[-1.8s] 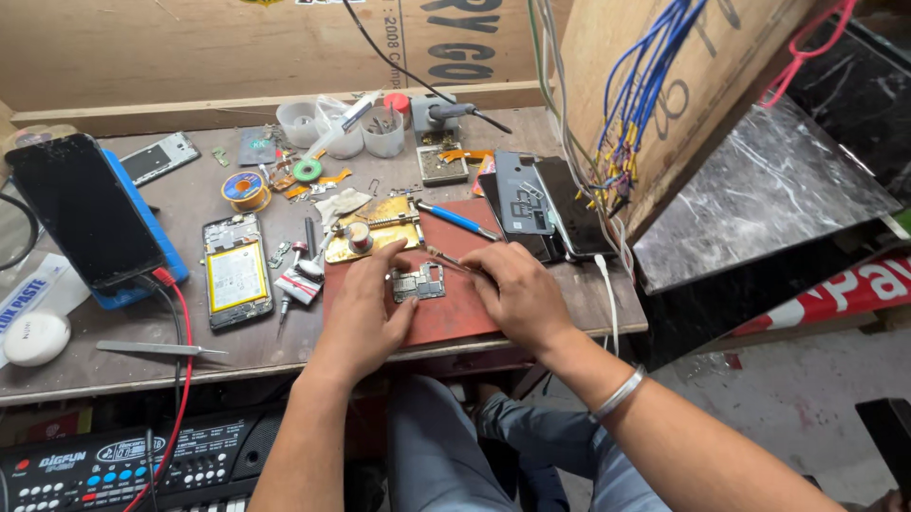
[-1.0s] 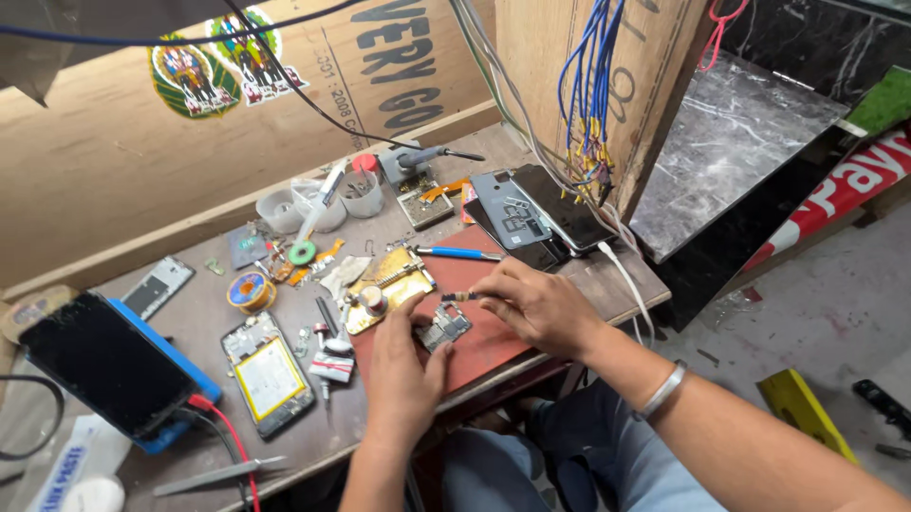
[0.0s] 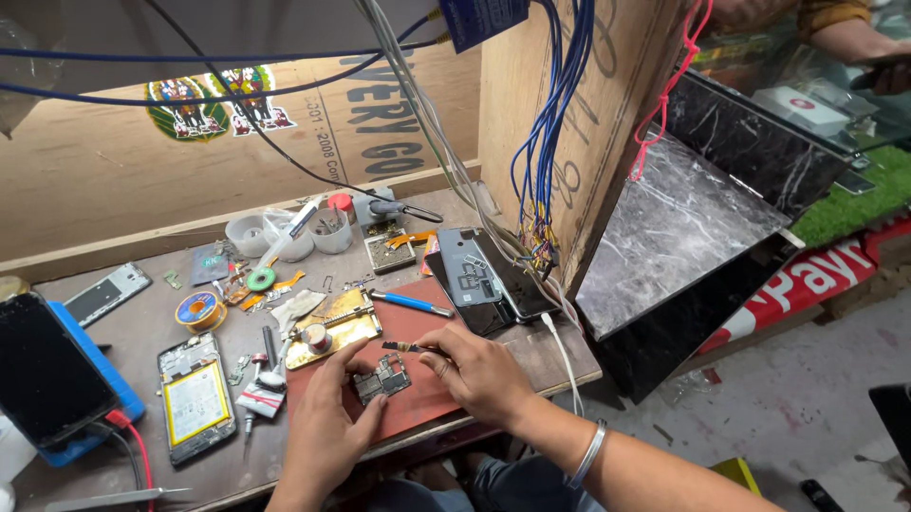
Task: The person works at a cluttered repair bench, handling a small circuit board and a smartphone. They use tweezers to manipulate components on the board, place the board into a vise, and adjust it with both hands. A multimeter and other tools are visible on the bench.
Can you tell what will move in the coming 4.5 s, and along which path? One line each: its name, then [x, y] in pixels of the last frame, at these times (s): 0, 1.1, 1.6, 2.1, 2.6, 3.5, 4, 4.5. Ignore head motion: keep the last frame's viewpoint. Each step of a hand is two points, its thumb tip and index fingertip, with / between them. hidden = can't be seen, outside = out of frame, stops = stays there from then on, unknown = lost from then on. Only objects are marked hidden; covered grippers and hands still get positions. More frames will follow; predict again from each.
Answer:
small phone circuit board: [382, 380] [380, 372] [378, 374] [377, 374] [371, 364] [384, 373] [384, 371] [399, 374]
small cleaning brush: [410, 348] [417, 323] [406, 331] [406, 330] [412, 318] [422, 318] stops
left hand: [382, 400]/[361, 341] [378, 393]/[359, 339] [378, 393]/[360, 337] [382, 398]/[364, 343] [383, 381]/[365, 347] [375, 397]/[379, 342] [395, 394]/[371, 335] [407, 388]/[371, 332]
right hand: [423, 358]/[424, 345] [423, 341]/[415, 320] [422, 346]/[411, 326] [426, 343]/[415, 326] [430, 336]/[419, 324] [435, 331]/[424, 319] stops

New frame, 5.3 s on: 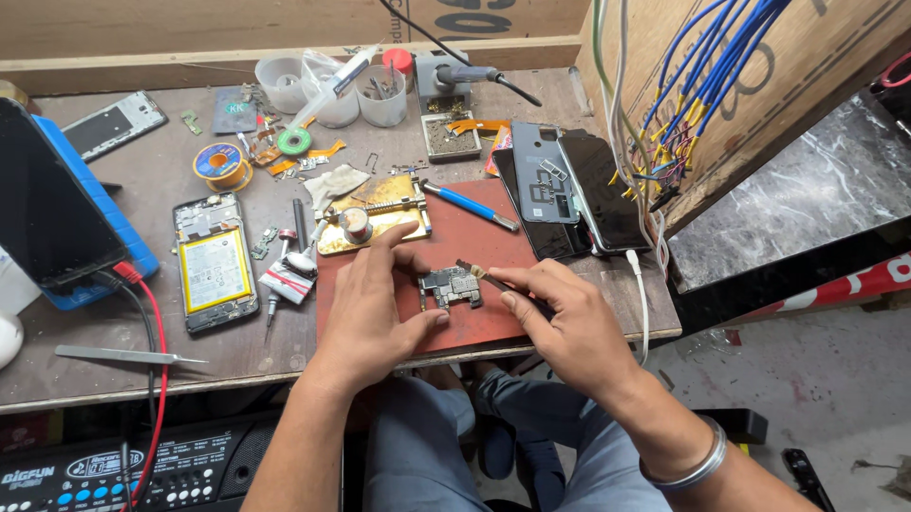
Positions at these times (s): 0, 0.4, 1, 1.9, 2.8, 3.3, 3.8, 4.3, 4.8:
small cleaning brush: [491, 280] [480, 283] [478, 284] [476, 281] [474, 277] [502, 260] [502, 257] [518, 247] [492, 241]
left hand: [441, 319]/[411, 228] [440, 318]/[410, 230] [441, 321]/[418, 231] [441, 321]/[418, 231] [441, 320]/[415, 233] [423, 298]/[412, 222] [438, 309]/[450, 231] [437, 313]/[431, 244] [388, 299]/[379, 245]
right hand: [508, 299]/[495, 272] [493, 300]/[480, 276] [493, 300]/[479, 276] [496, 297]/[480, 272] [499, 294]/[483, 270] [523, 280]/[511, 256] [525, 280]/[511, 255] [531, 277]/[518, 243] [505, 265]/[498, 236]

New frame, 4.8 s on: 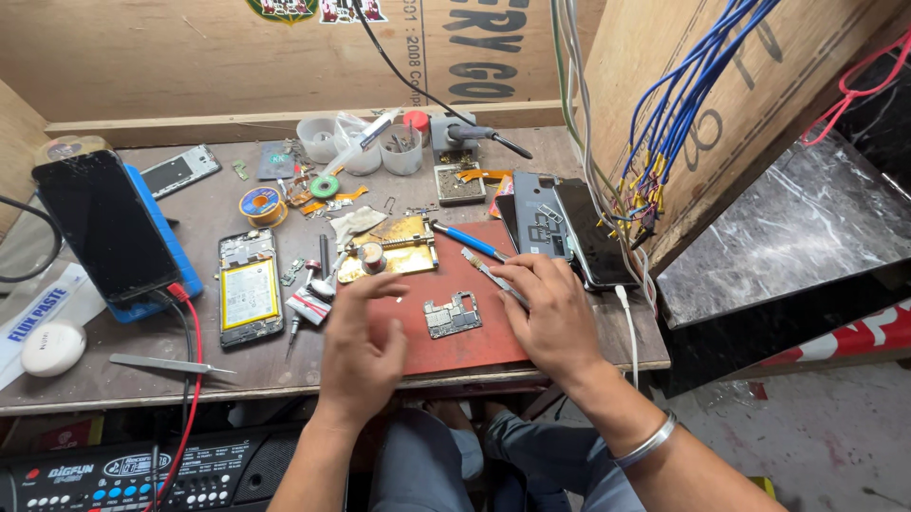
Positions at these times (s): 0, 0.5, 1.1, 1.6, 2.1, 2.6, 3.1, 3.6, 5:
small wire spool: [372, 257] [370, 256] [277, 252] [291, 254] stops
white and red glue tube: [309, 306] [309, 306] [309, 306] [309, 306] [285, 279] [261, 291] [236, 304] stops
small white rag: [356, 223] [356, 223] [356, 223] [356, 223] [356, 223] [356, 223] [371, 225] [365, 206] hidden
left hand: [394, 322]/[388, 274] [382, 268]/[365, 220] [288, 252]/[264, 221] [325, 260]/[299, 222] [312, 271]/[261, 221] [275, 270]/[216, 211] [373, 238]/[377, 215] [357, 202]/[355, 187] [362, 235]/[371, 223]
right hand: [500, 296]/[494, 270] [458, 336]/[442, 289] [458, 336]/[460, 304] [460, 336]/[468, 305] [459, 337]/[468, 307] stops

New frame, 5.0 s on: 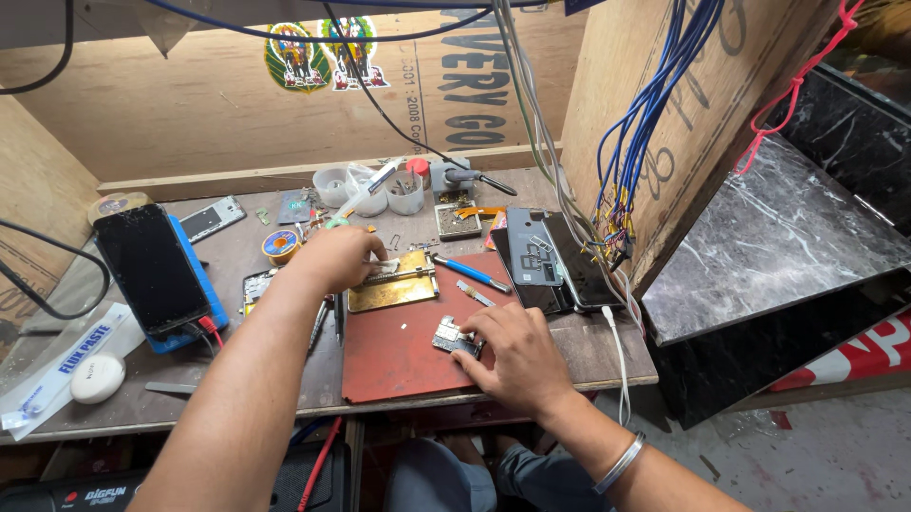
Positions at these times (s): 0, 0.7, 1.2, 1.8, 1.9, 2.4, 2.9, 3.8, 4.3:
small phone circuit board: [457, 338] [456, 336] [457, 336] [463, 329] [470, 321] [477, 314] [487, 309] [500, 309] [498, 307]
gold circuit board vise: [391, 283] [391, 283] [392, 279] [398, 282] [400, 290] [399, 330] [434, 328] [450, 341] [461, 338]
left hand: [371, 269]/[379, 258] [349, 225]/[340, 224] [370, 299]/[362, 277] [377, 285]/[368, 284] [381, 296]/[371, 295] [398, 341]/[388, 347] [448, 334]/[427, 340] [461, 347]/[459, 340] [471, 336]/[463, 331]
right hand: [457, 357]/[468, 332] [458, 355]/[469, 329] [458, 354]/[469, 328] [462, 347]/[475, 325] [466, 339]/[479, 318] [472, 335]/[485, 313] [503, 324]/[500, 316] [515, 314]/[517, 309] [516, 308]/[519, 305]

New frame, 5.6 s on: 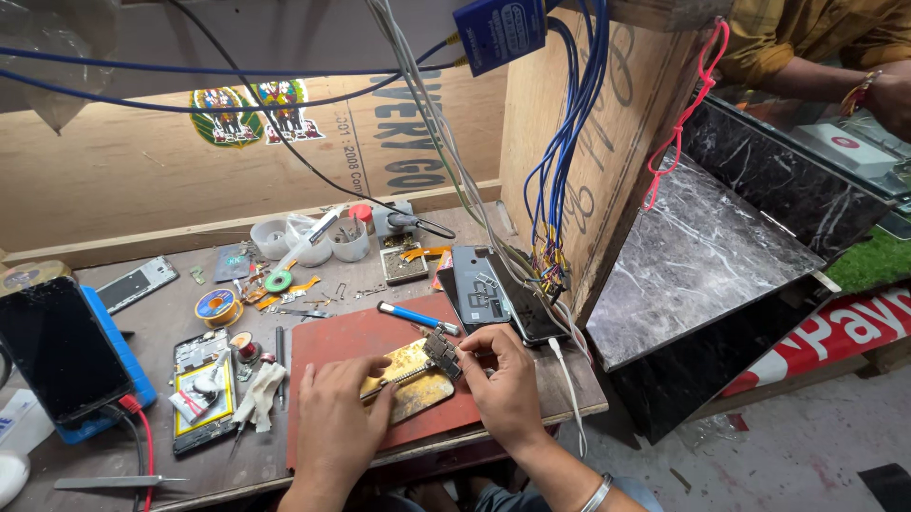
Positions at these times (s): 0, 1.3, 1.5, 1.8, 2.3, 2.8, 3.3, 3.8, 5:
left hand: [389, 387]/[383, 361] [339, 386]/[340, 378] stops

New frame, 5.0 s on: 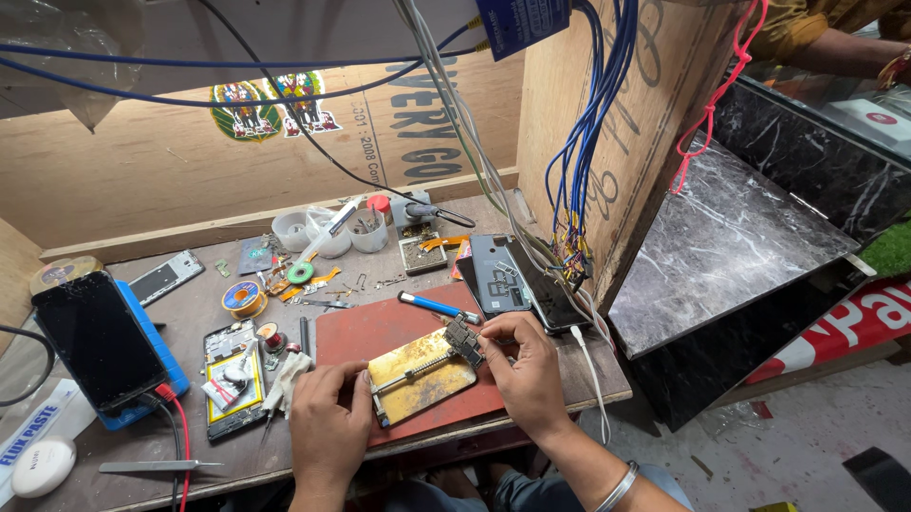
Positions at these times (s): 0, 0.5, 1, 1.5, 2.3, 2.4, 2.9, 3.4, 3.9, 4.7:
small phone circuit board: [464, 341] [463, 341] [463, 343] [456, 344] [388, 375] [382, 383] [384, 380] [385, 377] [370, 362] [378, 369]
gold circuit board vise: [420, 377] [421, 376] [421, 378] [416, 377] [399, 380] stops
left hand: [364, 374]/[361, 368] [364, 374]/[362, 369] [363, 375]/[362, 369] [361, 376]/[358, 367] [398, 430]/[351, 338] [398, 429]/[355, 336] [397, 426]/[357, 343] [371, 402]/[370, 373] [363, 400]/[355, 377] [371, 406]/[365, 385]
right hand: [483, 339]/[484, 335] [483, 340]/[485, 338] [482, 342]/[484, 338] [478, 343]/[480, 333] [400, 384]/[393, 363] [399, 386]/[393, 367] [410, 376]/[409, 361] [375, 346]/[372, 317] [407, 378]/[394, 321] [391, 409]/[388, 316]

